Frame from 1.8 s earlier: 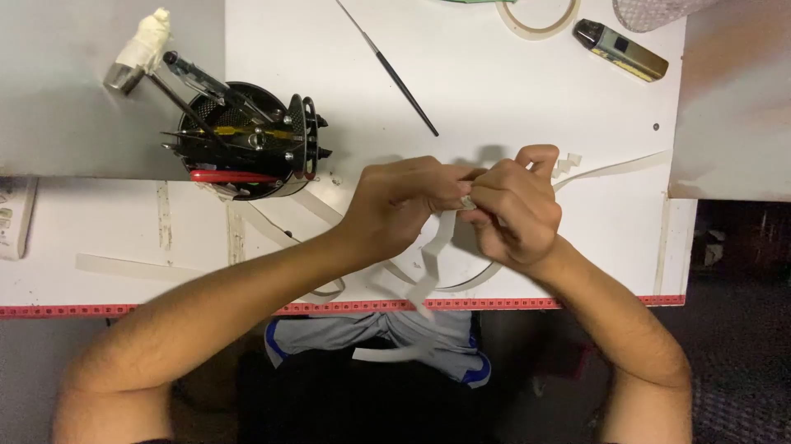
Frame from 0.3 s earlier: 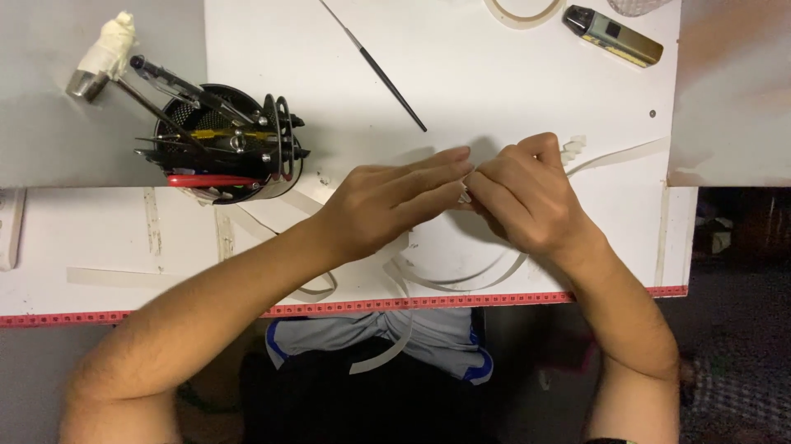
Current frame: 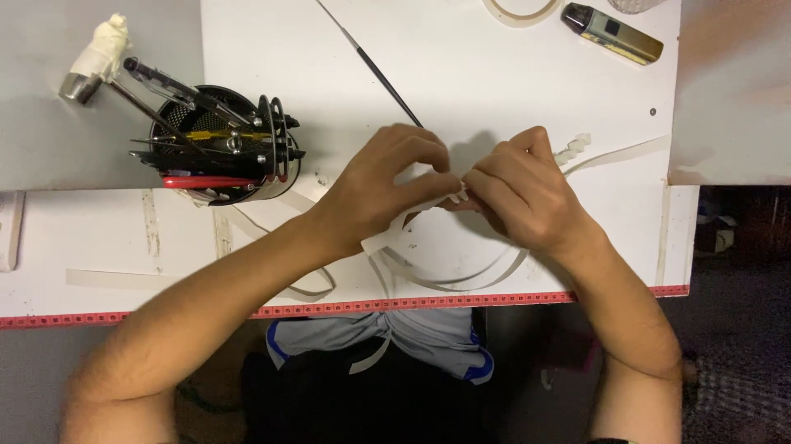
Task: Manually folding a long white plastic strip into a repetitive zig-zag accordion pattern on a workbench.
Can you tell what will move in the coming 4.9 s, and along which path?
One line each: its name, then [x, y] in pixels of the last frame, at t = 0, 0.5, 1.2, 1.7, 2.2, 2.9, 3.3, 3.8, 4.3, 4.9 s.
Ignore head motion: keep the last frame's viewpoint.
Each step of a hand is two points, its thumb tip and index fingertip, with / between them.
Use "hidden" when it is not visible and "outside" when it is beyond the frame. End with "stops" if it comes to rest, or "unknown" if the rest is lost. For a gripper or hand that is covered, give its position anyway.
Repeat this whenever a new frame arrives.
white plastic strip with zig-zag folds: [457, 196] [452, 194] [449, 201] [437, 215] [439, 217] [456, 207] [456, 207] [467, 211] [450, 218] [472, 182]
left hand: [455, 186]/[464, 176] [446, 198]/[467, 179] [438, 216]/[453, 199] [434, 208]/[455, 190] [428, 202]/[457, 202] [454, 210]/[477, 211] [458, 221]/[473, 214] [454, 211]/[467, 209] [453, 205]/[468, 196] [411, 146]/[459, 146]
right hand: [448, 187]/[467, 186] [443, 194]/[460, 187] [448, 189]/[457, 193] [455, 201]/[462, 211] [450, 211]/[455, 205] [457, 226]/[458, 226] [459, 225]/[463, 228] [454, 211]/[452, 216] [464, 198]/[468, 203] [496, 164]/[483, 184]

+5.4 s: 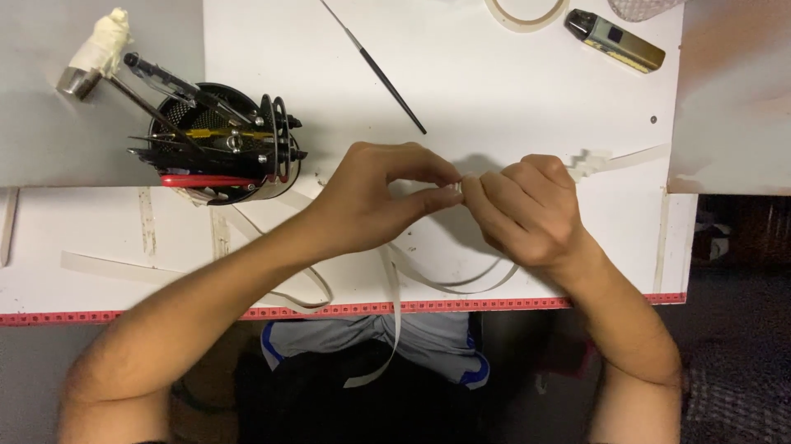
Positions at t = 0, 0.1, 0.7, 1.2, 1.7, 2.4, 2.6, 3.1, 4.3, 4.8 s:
white plastic strip with zig-zag folds: [457, 189] [453, 191] [453, 201] [452, 204] [450, 211] [448, 214] [449, 216] [455, 214] [452, 209] [450, 208]
left hand: [455, 196]/[463, 179] [453, 190]/[460, 179] [451, 206]/[452, 203] [455, 201]/[465, 197] [438, 189]/[457, 205] [440, 183]/[446, 205] [443, 188]/[447, 212] [452, 206]/[458, 216] [448, 208]/[442, 211] [439, 186]/[431, 213]
right hand: [475, 172]/[470, 193] [470, 175]/[466, 192] [476, 187]/[458, 199] [460, 197]/[455, 202] [455, 198]/[444, 193] [452, 214]/[441, 187] [454, 217]/[442, 190] [453, 218]/[455, 206] [453, 190]/[460, 208] [459, 198]/[457, 213]

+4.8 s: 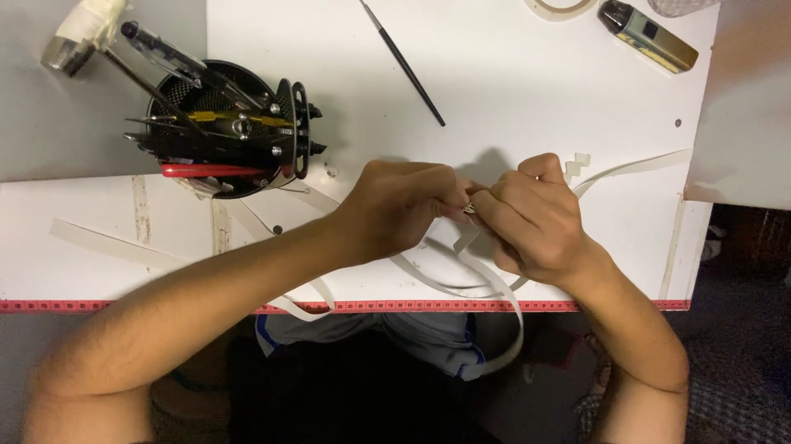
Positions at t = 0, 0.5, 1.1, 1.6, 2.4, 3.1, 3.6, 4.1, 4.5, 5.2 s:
white plastic strip with zig-zag folds: [470, 210] [469, 211] [464, 207] [469, 204] [483, 197] [467, 212] [462, 217] [467, 206] [467, 203] [462, 189]
left hand: [459, 186]/[451, 214] [462, 189]/[457, 217] [445, 185]/[446, 213] [455, 188]/[442, 216] [472, 215]/[463, 200] [475, 229]/[462, 208] [466, 219]/[456, 224] [462, 200]/[458, 213] [457, 191]/[479, 193] [443, 172]/[459, 185]
right hand: [480, 200]/[475, 214] [484, 196]/[473, 214] [458, 222]/[461, 196] [466, 217]/[462, 196] [490, 205]/[479, 196] [472, 199]/[466, 211] [487, 266]/[467, 217] [472, 205]/[470, 202] [474, 203]/[467, 198] [476, 200]/[449, 168]

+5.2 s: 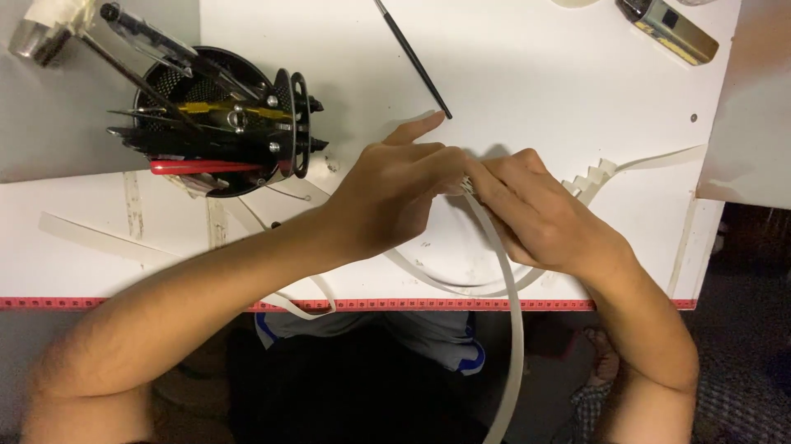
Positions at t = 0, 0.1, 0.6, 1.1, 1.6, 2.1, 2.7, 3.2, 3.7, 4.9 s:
white plastic strip with zig-zag folds: [467, 186] [469, 186] [472, 193] [477, 198] [485, 207] [489, 208] [473, 231] [474, 258] [482, 278] [503, 145]
left hand: [448, 168]/[465, 182] [449, 166]/[472, 179] [454, 174]/[481, 186] [441, 170]/[452, 201] [452, 193]/[483, 165] [478, 234]/[488, 211] [473, 270]/[515, 193] [479, 252]/[552, 207] [487, 250]/[548, 234] [490, 192]/[493, 119]
right hand: [482, 198]/[455, 164] [480, 199]/[459, 165] [476, 207]/[466, 175] [474, 202]/[471, 177] [493, 207]/[484, 194] [511, 193]/[492, 195] [516, 210]/[482, 214] [474, 237]/[480, 245] [500, 253]/[485, 269] [514, 151]/[522, 123]

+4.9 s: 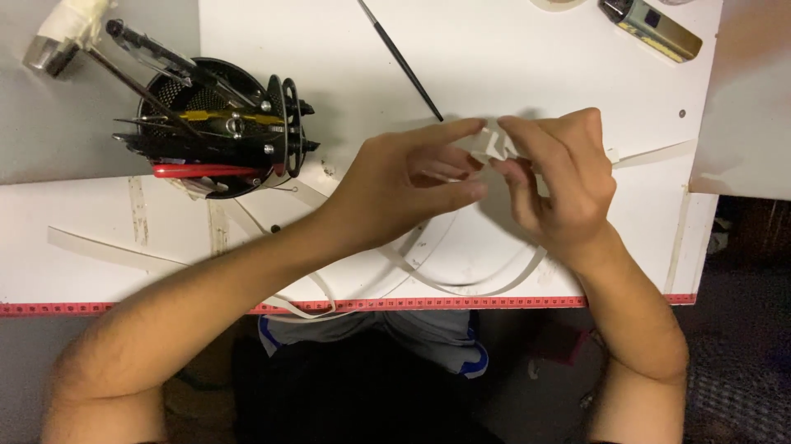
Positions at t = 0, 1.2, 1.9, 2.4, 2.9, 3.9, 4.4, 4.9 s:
white plastic strip with zig-zag folds: [492, 146] [465, 139] [468, 152] [470, 163] [467, 171] [470, 187] [463, 211] [464, 226]
left hand: [481, 190]/[482, 121] [458, 156]/[474, 122] [463, 164]/[483, 135] [464, 169]/[463, 161] [468, 168]/[456, 164] [468, 181]/[467, 176] [465, 201]/[465, 204] [454, 210]/[463, 220]
right hand: [503, 151]/[509, 124] [503, 132]/[505, 113] [511, 135]/[505, 131] [499, 154]/[486, 156] [492, 166]/[485, 161] [489, 178]/[472, 171] [466, 190]/[472, 204] [462, 218]/[483, 213]

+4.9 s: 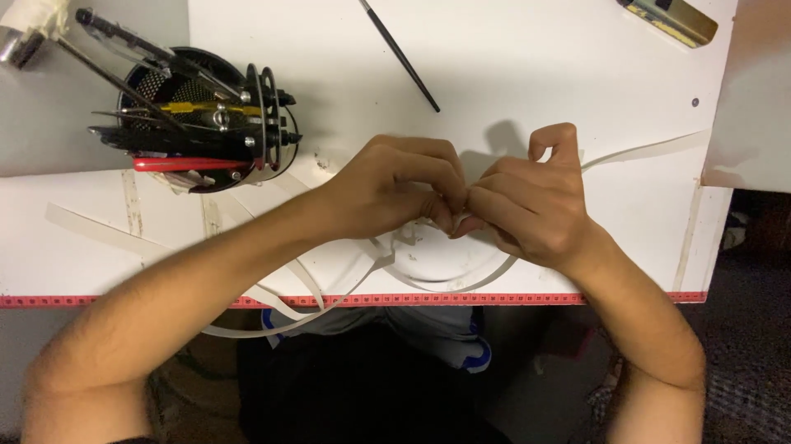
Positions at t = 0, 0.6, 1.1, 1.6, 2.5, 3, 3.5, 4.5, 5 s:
white plastic strip with zig-zag folds: [457, 220] [452, 223] [436, 240] [479, 150] [485, 69] [493, 115] [508, 147] [467, 173] [460, 184]
left hand: [448, 203]/[456, 214] [452, 211]/[441, 221] [452, 210]/[424, 225] [457, 176]/[472, 142] [457, 140]/[460, 67] [458, 158]/[477, 121] [460, 201]/[486, 158] [452, 169]/[463, 170] [446, 168]/[451, 176]
right hand: [454, 212]/[477, 206] [449, 197]/[470, 201] [459, 200]/[467, 206] [485, 155]/[511, 141] [641, 32]/[649, 30] [521, 100]/[524, 71] [554, 123]/[515, 95] [487, 141]/[483, 149] [480, 153]/[474, 170]

